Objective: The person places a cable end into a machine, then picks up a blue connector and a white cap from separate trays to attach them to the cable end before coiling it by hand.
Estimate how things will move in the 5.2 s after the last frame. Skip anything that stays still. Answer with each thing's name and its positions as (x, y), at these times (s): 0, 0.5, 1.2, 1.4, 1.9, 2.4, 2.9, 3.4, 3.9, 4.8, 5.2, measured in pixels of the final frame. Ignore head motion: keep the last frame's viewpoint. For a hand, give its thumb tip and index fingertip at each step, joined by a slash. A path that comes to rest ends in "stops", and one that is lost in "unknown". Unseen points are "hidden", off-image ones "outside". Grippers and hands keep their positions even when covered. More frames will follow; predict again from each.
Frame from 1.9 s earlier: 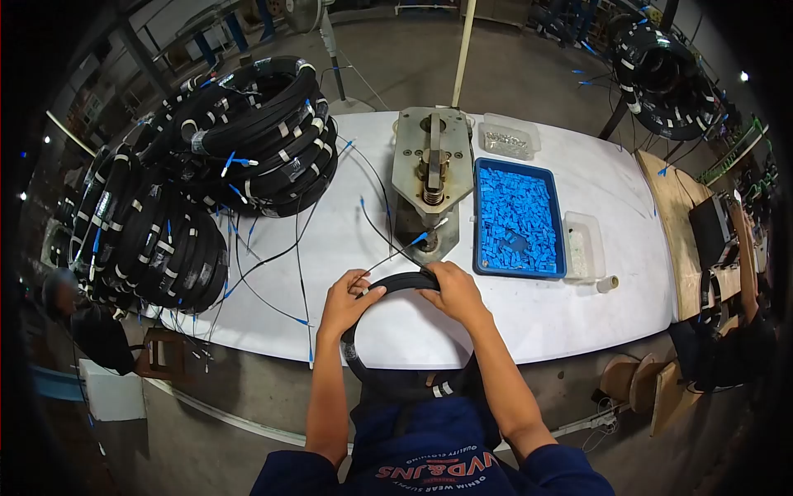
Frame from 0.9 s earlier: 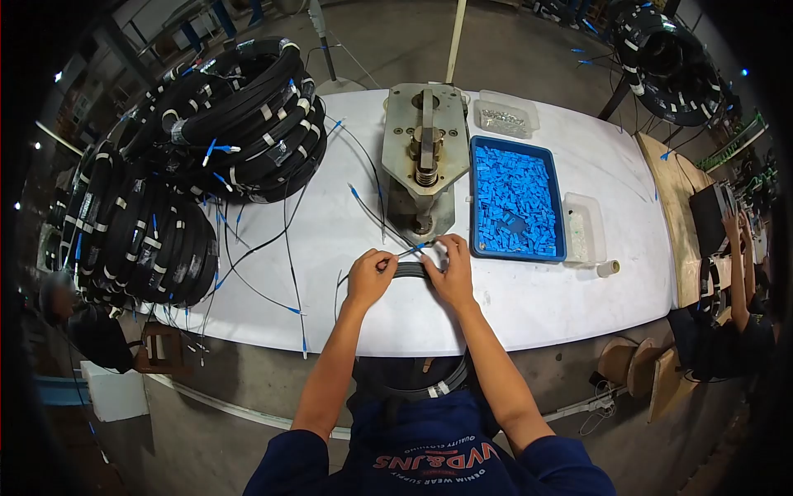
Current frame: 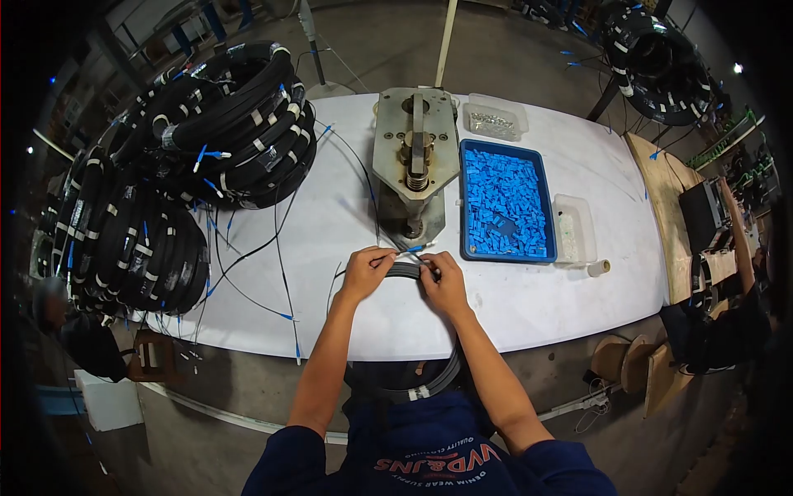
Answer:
left hand: (391, 256)/(391, 253) (395, 252)/(397, 235) (397, 237)/(397, 233) (394, 232)/(394, 229) (392, 231)/(393, 230) (392, 231)/(393, 229) (398, 226)/(393, 230) stops
right hand: (423, 270)/(420, 259) (433, 254)/(433, 251) (425, 233)/(424, 229) stops

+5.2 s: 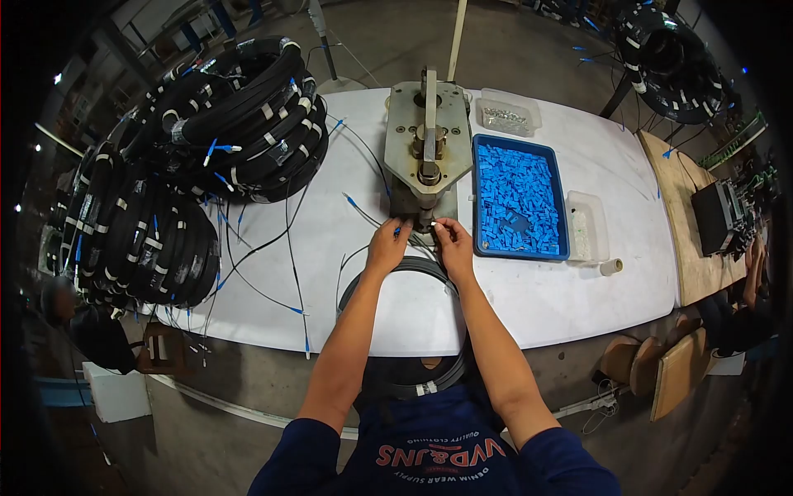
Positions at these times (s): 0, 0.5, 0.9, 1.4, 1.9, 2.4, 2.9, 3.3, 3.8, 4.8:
left hand: (410, 222)/(403, 229) (410, 222)/(404, 229) (410, 222)/(403, 229) (409, 221)/(401, 230) (409, 222)/(401, 230) (410, 222)/(402, 227) (411, 220)/(401, 221) (411, 219)/(401, 222) (410, 220)/(401, 221) (394, 224)/(392, 218)

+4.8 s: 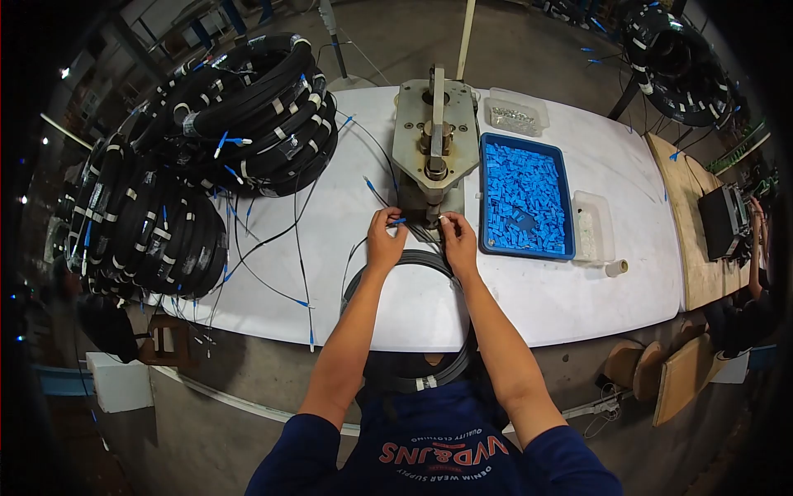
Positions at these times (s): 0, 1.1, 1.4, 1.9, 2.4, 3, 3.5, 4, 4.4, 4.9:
left hand: (401, 220)/(399, 213) (413, 221)/(404, 209) (410, 222)/(404, 216) (411, 220)/(405, 210) (416, 221)/(409, 213) (419, 221)/(417, 218) (419, 218)/(419, 217) stops

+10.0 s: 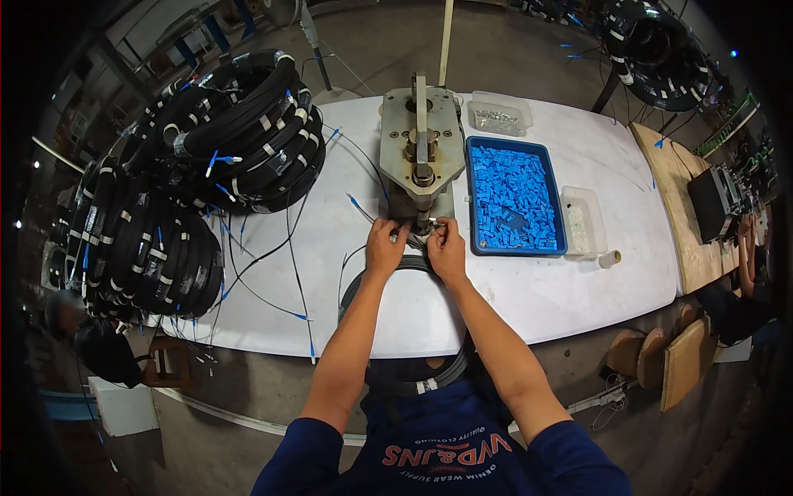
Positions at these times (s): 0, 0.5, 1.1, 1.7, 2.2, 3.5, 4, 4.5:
coiled black cable with blue-tipped ends: (408, 325) (407, 327) (410, 338) (424, 329) (446, 330) (471, 312) (473, 306) (469, 301)
left hand: (408, 226)/(398, 227) (413, 233)/(405, 236) (423, 259)/(412, 260) (443, 253)/(426, 258) (452, 253)/(433, 261) (475, 261)/(476, 247) (473, 249)/(477, 241) (473, 242)/(476, 235)
right hand: (433, 233)/(438, 221) (432, 237)/(441, 220) (429, 263)/(439, 259) (457, 260)/(458, 257) (466, 258)/(467, 255) (491, 257)/(495, 249) (508, 247)/(513, 236) (490, 243)/(492, 226)

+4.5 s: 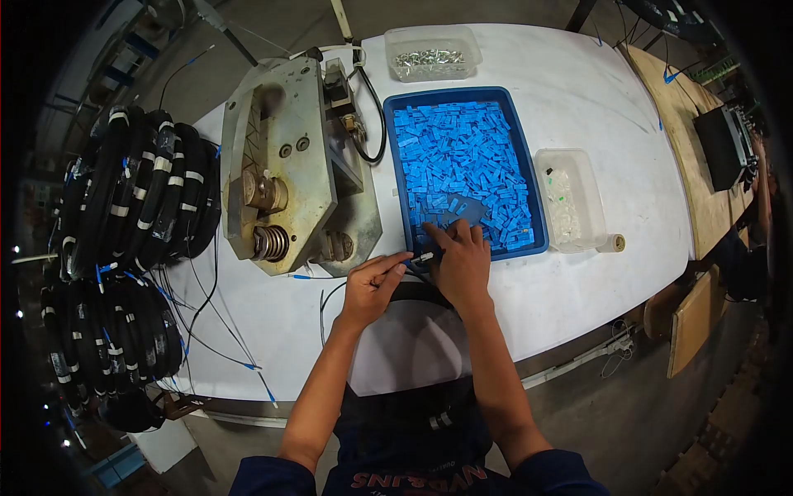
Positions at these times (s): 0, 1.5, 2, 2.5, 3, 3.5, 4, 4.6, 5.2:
coiled black cable with blue-tipped ends: (405, 353) (409, 351) (406, 355) (409, 358) (404, 361) (404, 364) (402, 366) (395, 385) (389, 402)
small blue connector housing: hidden hidden hidden (443, 246) (443, 248) (440, 247) (441, 260) (410, 362) (388, 402)
left hand: (403, 268)/(408, 254) (404, 265)/(409, 256) (404, 267)/(408, 258) (396, 263)/(399, 256) (397, 264)/(399, 256) (395, 262)/(398, 255) (395, 272)/(401, 265) (393, 361)/(395, 350) (381, 391)/(379, 374)
right hand: (434, 253)/(434, 230) (448, 243)/(447, 222) (448, 253)/(437, 224) (449, 256)/(440, 237) (434, 256)/(435, 245) (432, 257)/(434, 246) (440, 265)/(442, 256) (404, 365)/(399, 355) (385, 405)/(384, 393)

